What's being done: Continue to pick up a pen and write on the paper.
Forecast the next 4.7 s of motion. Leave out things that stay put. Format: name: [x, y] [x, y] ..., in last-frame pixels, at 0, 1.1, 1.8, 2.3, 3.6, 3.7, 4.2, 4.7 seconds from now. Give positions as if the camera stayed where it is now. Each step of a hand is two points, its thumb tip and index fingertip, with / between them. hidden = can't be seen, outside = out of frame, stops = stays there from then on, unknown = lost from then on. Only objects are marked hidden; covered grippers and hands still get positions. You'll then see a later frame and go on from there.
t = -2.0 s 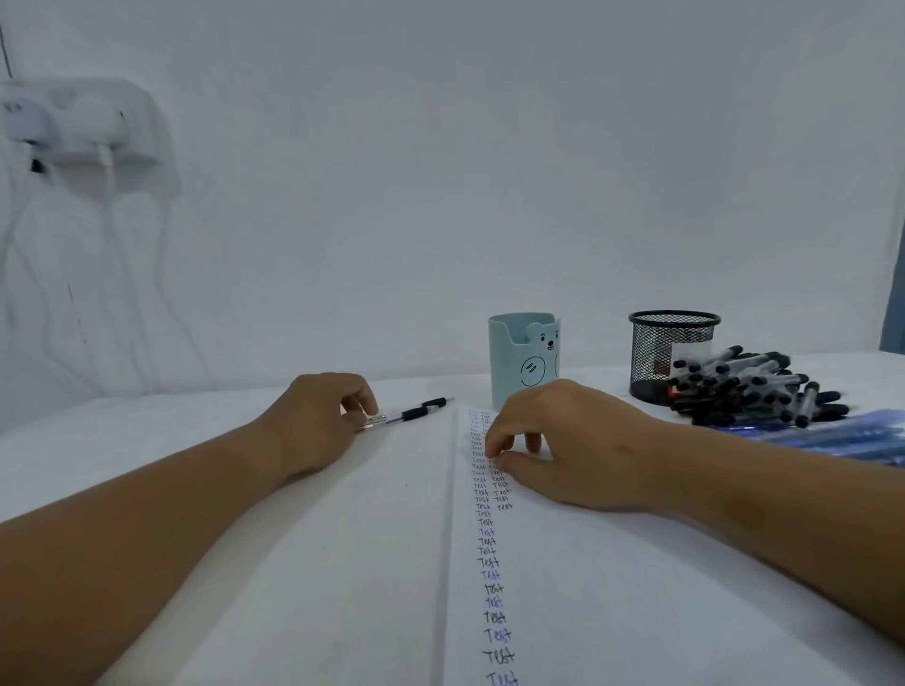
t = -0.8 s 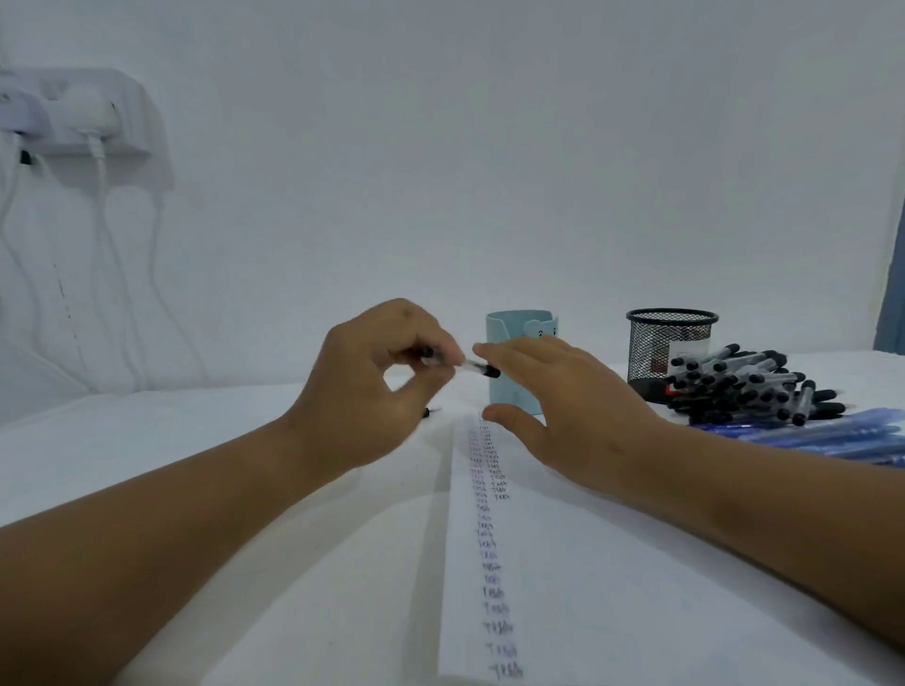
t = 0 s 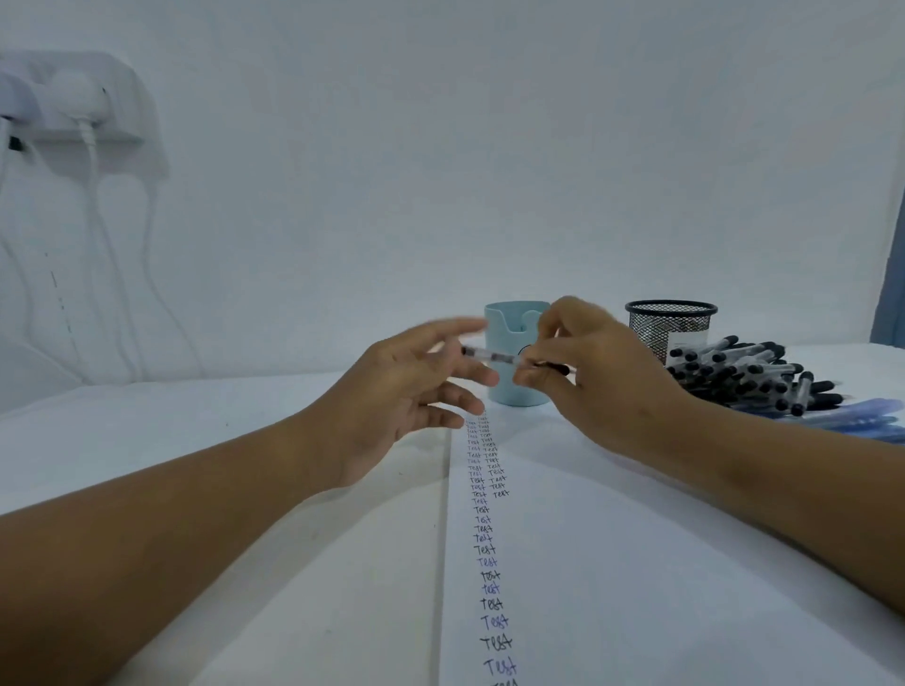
black gel pen: [515, 361] [543, 391] [542, 392] [542, 391] [561, 343] [546, 338] [523, 365] [682, 313]
left hand: [468, 344]/[489, 336] [468, 472]/[489, 456] [473, 474]/[491, 456] [472, 472]/[493, 456] [474, 475]/[482, 453] [472, 470]/[474, 454] [470, 451]/[468, 455] [469, 458]/[480, 450]
right hand: [521, 368]/[524, 373] [482, 462]/[523, 453] [488, 461]/[527, 448] [492, 461]/[532, 445] [523, 314]/[535, 328] [525, 326]/[530, 344] [527, 365]/[528, 382] [703, 309]/[670, 311]

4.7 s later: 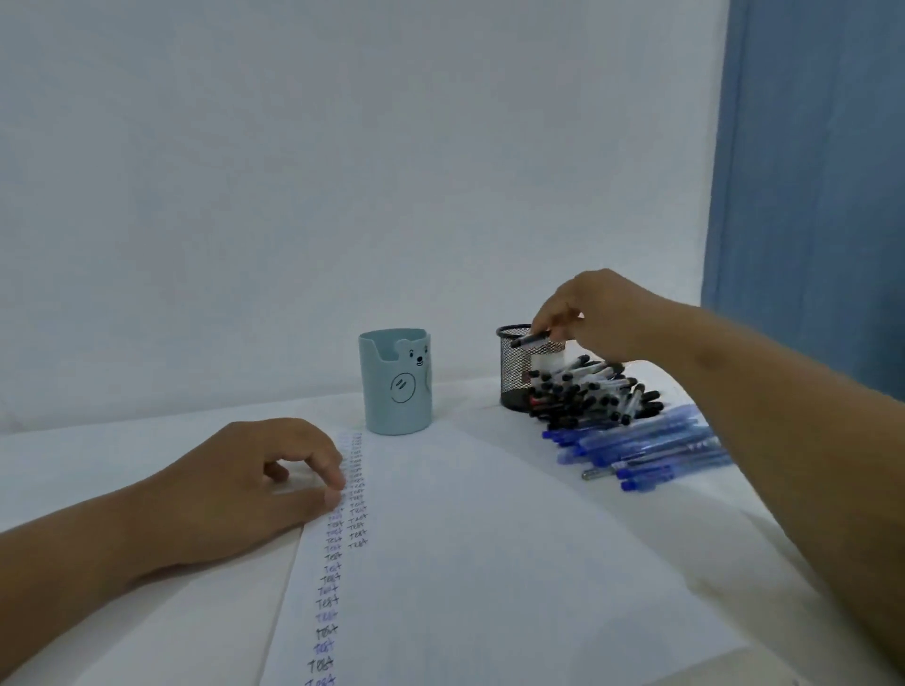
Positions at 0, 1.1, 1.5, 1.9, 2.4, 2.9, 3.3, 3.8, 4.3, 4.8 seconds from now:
black gel pen: hidden [241, 415] [338, 419] [347, 392] [366, 376] [409, 414] [391, 426] stops
left hand: [337, 495]/[347, 486] [227, 418]/[239, 428] [310, 417]/[314, 409] [263, 363]/[299, 376] [285, 355]/[327, 362] [345, 523]/[352, 487] [340, 528]/[356, 489] [332, 523]/[353, 496] stops
right hand: [559, 332]/[533, 335] [355, 457]/[321, 460] [385, 406]/[377, 418] [402, 401]/[383, 399] [396, 391]/[388, 390] [319, 493]/[373, 499] [328, 504]/[377, 509] [335, 503]/[385, 504] [345, 506]/[386, 503] [348, 500]/[393, 496]

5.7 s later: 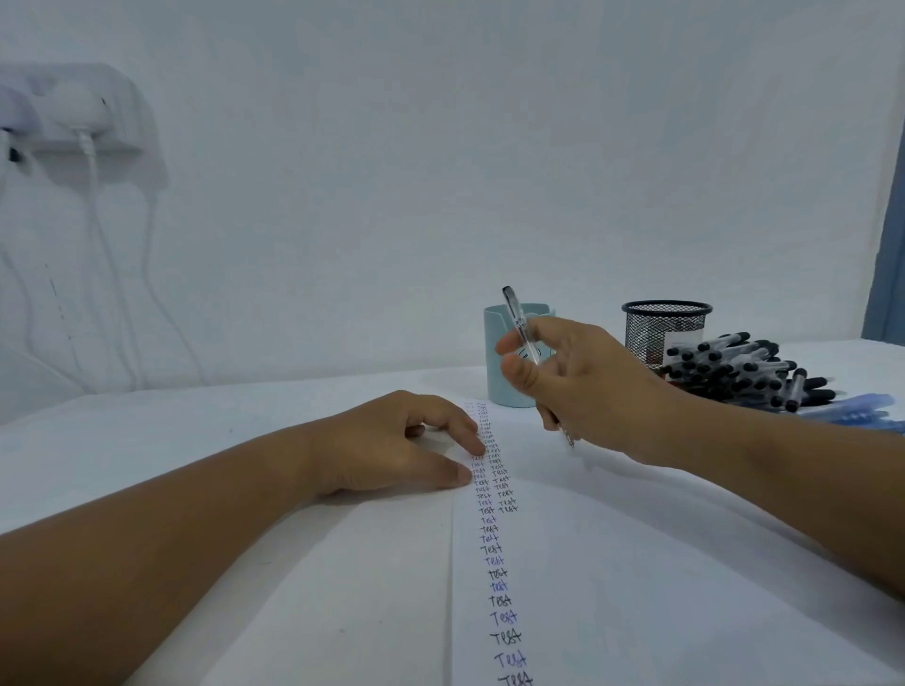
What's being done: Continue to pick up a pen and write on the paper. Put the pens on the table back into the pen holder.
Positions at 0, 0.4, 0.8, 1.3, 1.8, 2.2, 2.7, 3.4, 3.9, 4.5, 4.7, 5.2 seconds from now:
black gel pen: [536, 361] [527, 337] [681, 273] hidden hidden hidden hidden hidden hidden hidden hidden hidden
light blue bear pen holder: [516, 355] [516, 355] [516, 355] [549, 326] [642, 360] [651, 367] [640, 368] [637, 369] [630, 365] [633, 361] [629, 362] [603, 354]
bunch of blue pens: [854, 414] [854, 414] [854, 414] [854, 414] [854, 414] [842, 433] [837, 437] [827, 443] [813, 442] [836, 450] [827, 447] [816, 446]
left hand: [472, 478]/[488, 456] [470, 477]/[486, 453] [494, 367]/[479, 330] [589, 340]/[529, 299] [695, 417]/[635, 309] [701, 423]/[638, 320] [677, 418]/[626, 321] [669, 417]/[622, 323] [665, 412]/[617, 322] [688, 409]/[620, 320] [680, 408]/[613, 321] [650, 397]/[585, 318]
right hand: [497, 357]/[500, 355] [529, 332]/[515, 360] [684, 272]/[658, 276] [738, 341]/[710, 324] [753, 333]/[739, 328] [862, 477]/[806, 386] [842, 469]/[799, 414] [850, 476]/[797, 425] [825, 473]/[774, 419] [807, 481]/[807, 452] [803, 484]/[797, 451] [803, 479]/[783, 442]

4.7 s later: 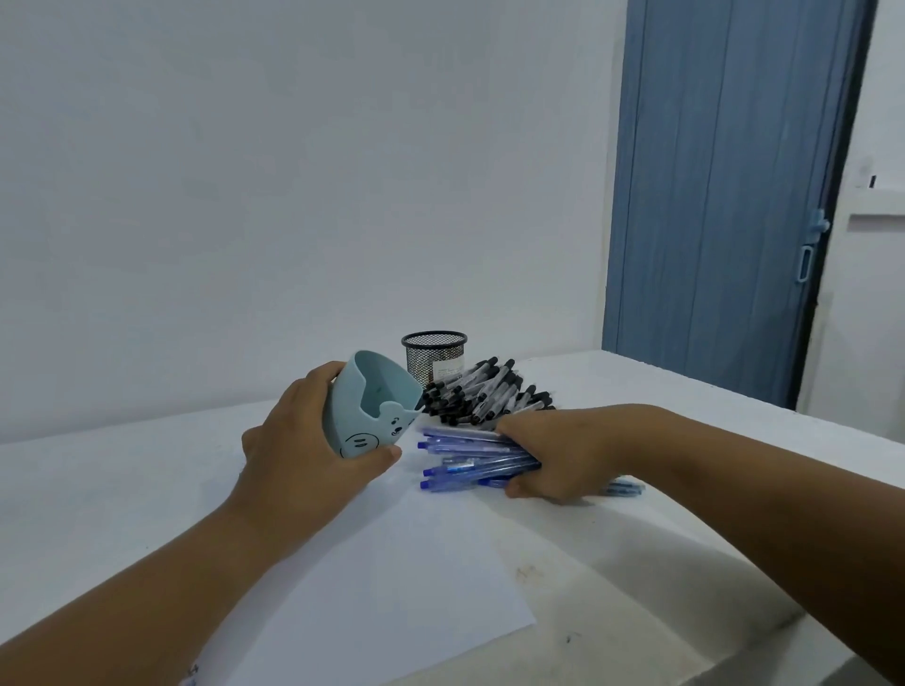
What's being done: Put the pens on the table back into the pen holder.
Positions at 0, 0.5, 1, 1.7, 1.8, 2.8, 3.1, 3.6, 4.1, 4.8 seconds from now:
light blue bear pen holder: [372, 409] [353, 402] [341, 398] [346, 397] [342, 394] [305, 388] [309, 388] [309, 393] [322, 398] [323, 403]
bunch of blue pens: [509, 463] [495, 466] [484, 444] [459, 226] [431, 230] [368, 312] [360, 326] [345, 330] [365, 334] [357, 341]
blue ballpoint pen: hidden hidden hidden hidden hidden hidden [444, 329] [427, 319] [456, 326] [445, 302]
left hand: [406, 447]/[358, 374] [389, 437]/[337, 371] [379, 428]/[324, 370] [387, 433]/[337, 368] [390, 430]/[339, 368] [380, 414]/[313, 360] [383, 416]/[317, 357] [385, 425]/[320, 362] [395, 433]/[339, 365] [394, 436]/[339, 375]
right hand: [501, 491]/[505, 463] [499, 488]/[487, 461] [485, 459]/[471, 438] [434, 237]/[446, 220] [405, 239]/[418, 219] [326, 311]/[340, 312] [327, 320]/[345, 315] [318, 316]/[329, 317] [373, 290]/[365, 299] [336, 326]/[382, 331]

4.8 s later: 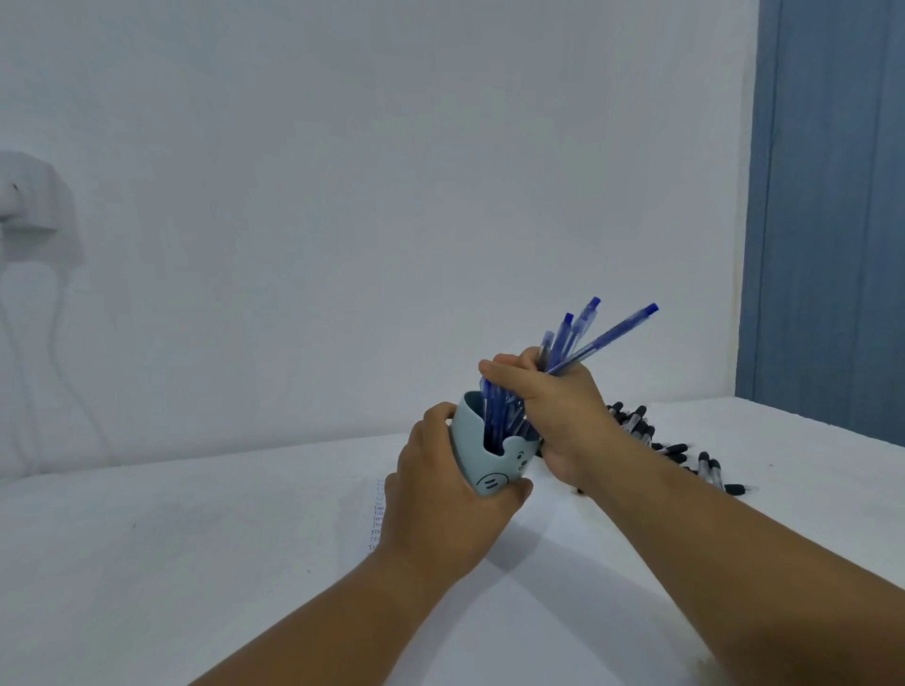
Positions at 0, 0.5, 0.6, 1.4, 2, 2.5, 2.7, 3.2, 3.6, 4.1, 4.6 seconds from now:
light blue bear pen holder: [492, 450] [485, 453] [484, 455] [494, 472] [502, 480] [502, 480] [502, 480] [502, 480] [488, 495] [435, 473] [384, 456]
bunch of blue pens: [520, 389] [498, 394] [498, 393] [501, 406] [497, 404] [493, 418] [488, 422] [488, 422] [476, 420] [435, 406] [382, 399]
blue ballpoint pen: [591, 348] [555, 357] [559, 362] [559, 370] [570, 545] [599, 554] [498, 445] [459, 378] hidden hidden hidden
left hand: [537, 485]/[478, 417] [531, 479]/[471, 418] [531, 478]/[472, 420] [543, 481]/[483, 427] [546, 494]/[481, 363] [518, 475]/[548, 404] [454, 413]/[464, 353] [423, 423]/[427, 384] [484, 426]/[458, 395] [468, 447]/[426, 405] [412, 438]/[373, 408]
right hand: [478, 370]/[525, 376] [449, 392]/[481, 343] [452, 396]/[481, 348] [460, 410]/[485, 343] [461, 402]/[472, 407] [478, 378]/[485, 382] [497, 355]/[504, 353] [463, 366]/[456, 362] [490, 367]/[521, 306] [508, 379]/[499, 376] [464, 528]/[463, 498]

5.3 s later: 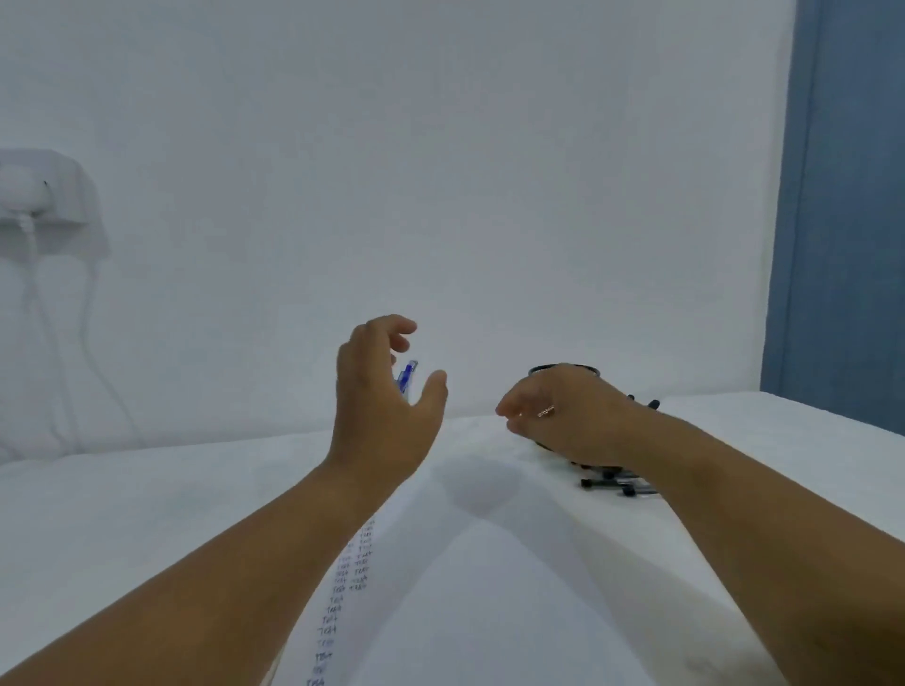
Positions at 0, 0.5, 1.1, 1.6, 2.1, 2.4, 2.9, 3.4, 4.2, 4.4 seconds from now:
black mesh pen holder: [563, 372] [568, 399] [528, 402] [500, 399] [493, 395] [492, 400] [493, 405] [486, 402] [484, 397] [482, 394]
bunch of black pens: [629, 428] [629, 428] [629, 428] [629, 428] [629, 428] [562, 394] [573, 396] [561, 393] [541, 324] [533, 310]
left hand: [440, 373]/[413, 332] [601, 373]/[515, 349] [557, 374]/[507, 361] [526, 374]/[463, 342] [524, 405]/[457, 352] [522, 407]/[459, 356] [523, 409]/[459, 360] [513, 403]/[451, 356] stops
right hand: [506, 417]/[495, 414] [686, 390]/[638, 385] [707, 416]/[665, 414] [561, 405]/[518, 417] [533, 389]/[539, 399] [537, 413]/[550, 436] [552, 461]/[556, 436] [543, 449]/[552, 436] [536, 318]/[538, 328] [532, 296]/[533, 310]

